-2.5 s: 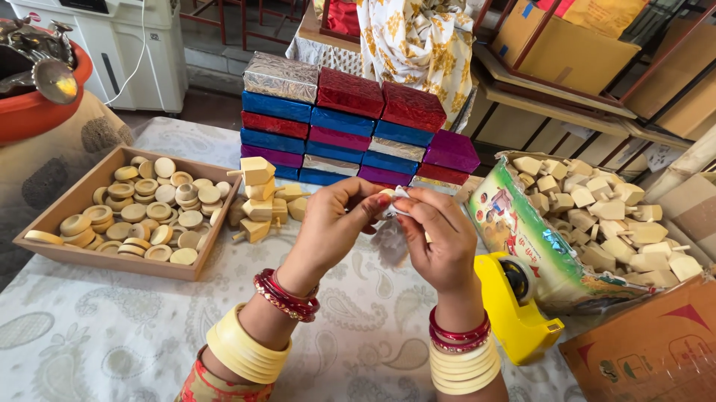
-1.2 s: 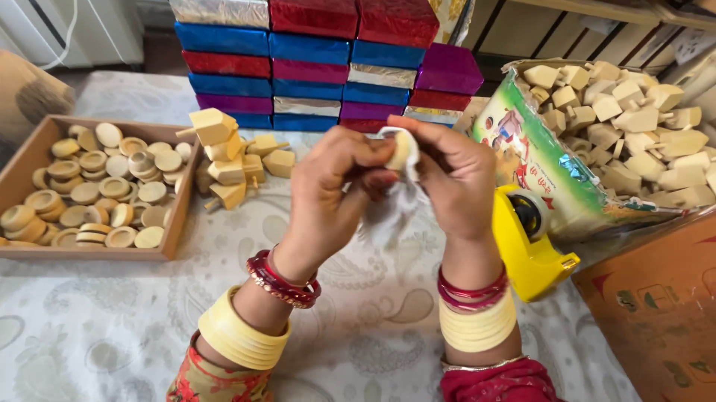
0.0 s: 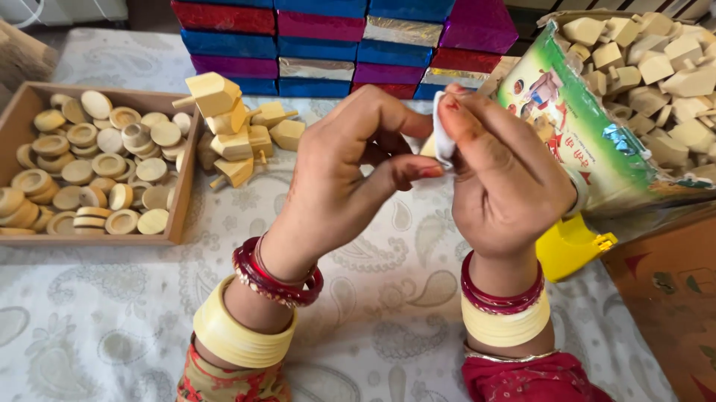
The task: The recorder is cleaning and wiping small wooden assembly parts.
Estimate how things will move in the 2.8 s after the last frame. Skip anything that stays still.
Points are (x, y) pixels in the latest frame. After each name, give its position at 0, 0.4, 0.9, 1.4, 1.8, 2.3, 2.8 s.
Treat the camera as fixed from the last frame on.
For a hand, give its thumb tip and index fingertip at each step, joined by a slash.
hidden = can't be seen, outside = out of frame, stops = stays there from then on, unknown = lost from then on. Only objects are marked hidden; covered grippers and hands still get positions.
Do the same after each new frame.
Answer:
white wiping cloth: (443, 134) (405, 122) (468, 179) (522, 191) (535, 185) (553, 178) (573, 170)
small pale wooden wheel: (431, 146) (410, 130) (393, 116) (498, 98) (472, 148) (466, 147) (473, 151)
left hand: (435, 168)/(413, 139) (398, 140)/(392, 123) (367, 109)/(378, 105) (385, 101)/(377, 92) (359, 87)/(354, 89) (371, 89)/(368, 93) (372, 86)/(368, 92)
right hand: (456, 128)/(457, 94) (430, 120)/(421, 85) (467, 140)/(458, 143) (493, 110)/(499, 99) (475, 147)/(486, 143) (474, 145)/(483, 141) (611, 78)/(613, 64)

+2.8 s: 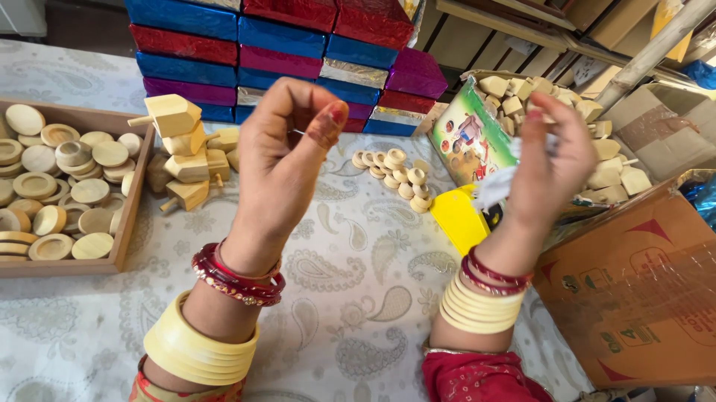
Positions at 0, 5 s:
white wiping cloth: (498, 184) (515, 265)
left hand: (334, 109)/(330, 114) (272, 249)/(273, 233)
right hand: (520, 111)/(521, 100) (511, 222)/(509, 216)

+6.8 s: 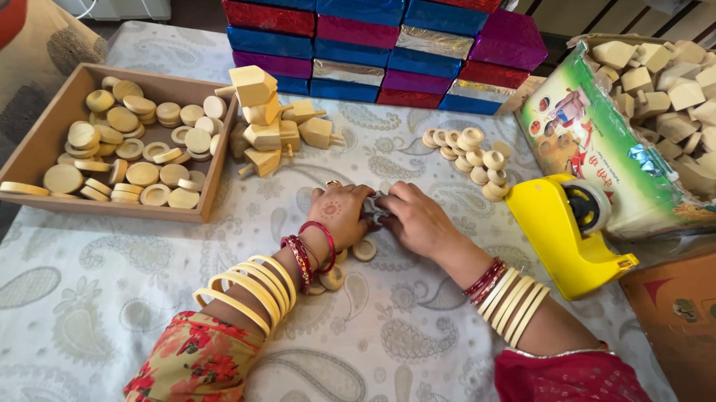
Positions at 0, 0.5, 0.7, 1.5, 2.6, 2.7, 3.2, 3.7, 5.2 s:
white wiping cloth: (377, 210) (402, 212) (370, 217) (374, 228) (383, 229) (389, 228) (401, 211) (377, 219) (378, 219)
left hand: (371, 224)/(371, 194) (378, 231)/(375, 212) (388, 245)/(372, 199) (378, 249)/(372, 200) (388, 261)/(373, 218) (388, 258)/(378, 218) (375, 220)/(376, 208) (356, 224)/(373, 199) (379, 236)/(371, 200)
right hand: (388, 221)/(379, 203) (399, 219)/(394, 206) (403, 233)/(375, 218) (399, 235)/(383, 229) (398, 233)/(388, 223) (394, 226)/(387, 217) (401, 215)/(398, 201) (399, 234)/(390, 230) (393, 232)/(384, 212)

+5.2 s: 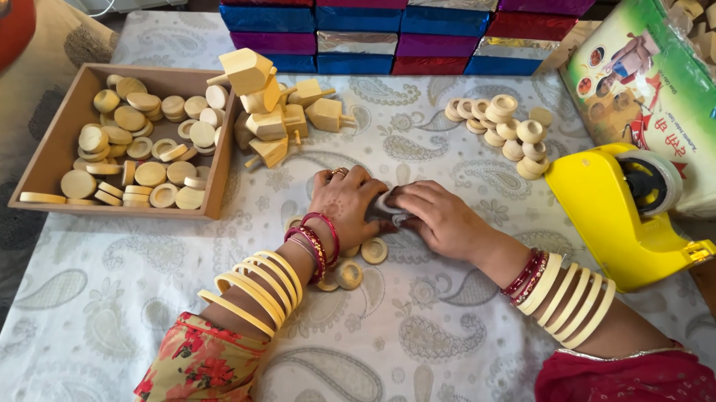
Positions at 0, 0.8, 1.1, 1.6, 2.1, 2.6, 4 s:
white wiping cloth: (390, 208) (404, 202) (399, 216) (396, 212) (401, 215) (391, 211) (428, 192)
left hand: (392, 226)/(383, 187) (387, 223)/(386, 190) (387, 223)/(390, 197) (390, 228)/(388, 186) (388, 227)/(390, 196) (395, 245)/(391, 177) (393, 240)/(393, 195)
right hand: (407, 221)/(396, 200) (415, 216)/(404, 199) (416, 222)/(401, 210) (415, 222)/(390, 202) (410, 224)/(402, 207) (413, 227)/(387, 209) (421, 197)/(415, 186)

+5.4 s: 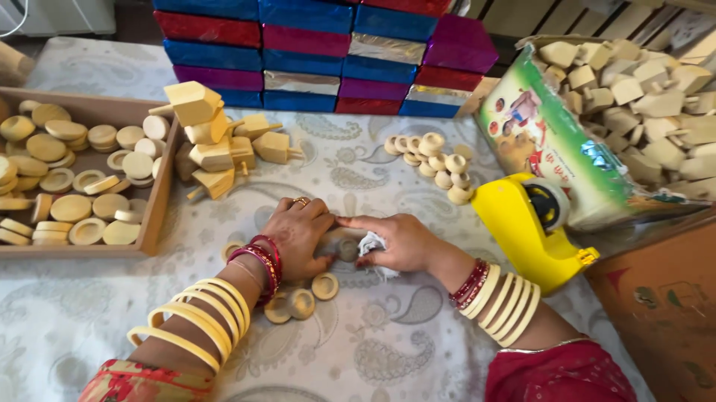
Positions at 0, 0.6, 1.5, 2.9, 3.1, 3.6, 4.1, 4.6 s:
white wiping cloth: (375, 250) (436, 183) (433, 177) (372, 233) (374, 232) (366, 244) (394, 225) (384, 222)
small recessed wooden wheel: (348, 250) (429, 153) (421, 168) (416, 166) stops
small recessed wooden wheel: hidden hidden hidden hidden (354, 233) (356, 224) (382, 276) (335, 230)
left hand: (332, 262)/(335, 224) (311, 220)/(320, 204) (311, 216)/(305, 204) (354, 259)/(348, 224) (360, 251)/(359, 217) (349, 231)/(358, 219) (367, 272)/(379, 258) (332, 239)/(333, 223)
right hand: (356, 266)/(339, 222) (421, 172)/(431, 147) (431, 186)/(422, 154) (367, 247)/(370, 235) (370, 239)/(371, 231) (367, 248)/(376, 238) (388, 232)/(398, 218) (376, 229)/(383, 213)

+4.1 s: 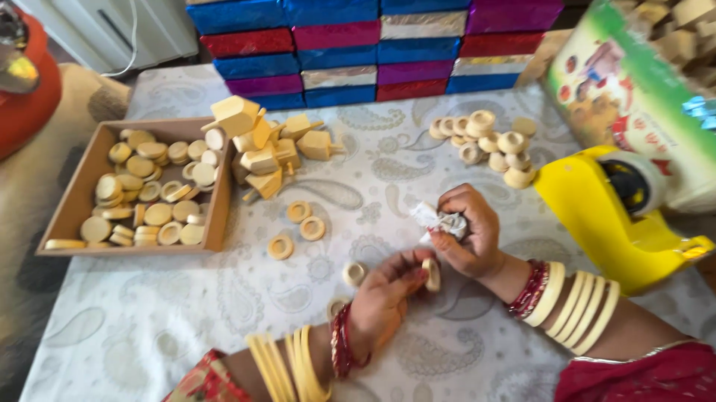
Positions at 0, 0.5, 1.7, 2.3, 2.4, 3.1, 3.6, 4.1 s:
white wiping cloth: (440, 222) (430, 219) (424, 215) (399, 231) (403, 233) (406, 222) (388, 226) (389, 228)
small recessed wooden wheel: (431, 274) (383, 226) (389, 225) (382, 236) hidden hidden hidden hidden
left hand: (414, 269)/(427, 254) (380, 235)/(381, 219) (379, 234)/(386, 209) (385, 241)/(373, 226) (386, 240)/(372, 225) (397, 240)/(392, 229) (403, 246)/(393, 235) (401, 244)/(391, 233)
right hand: (433, 229)/(444, 215) (422, 226)/(429, 209) (423, 226)/(416, 203) (402, 248)/(388, 223) (405, 245)/(391, 225) (423, 229)/(403, 209) (406, 236)/(388, 215) (411, 235)/(392, 215)

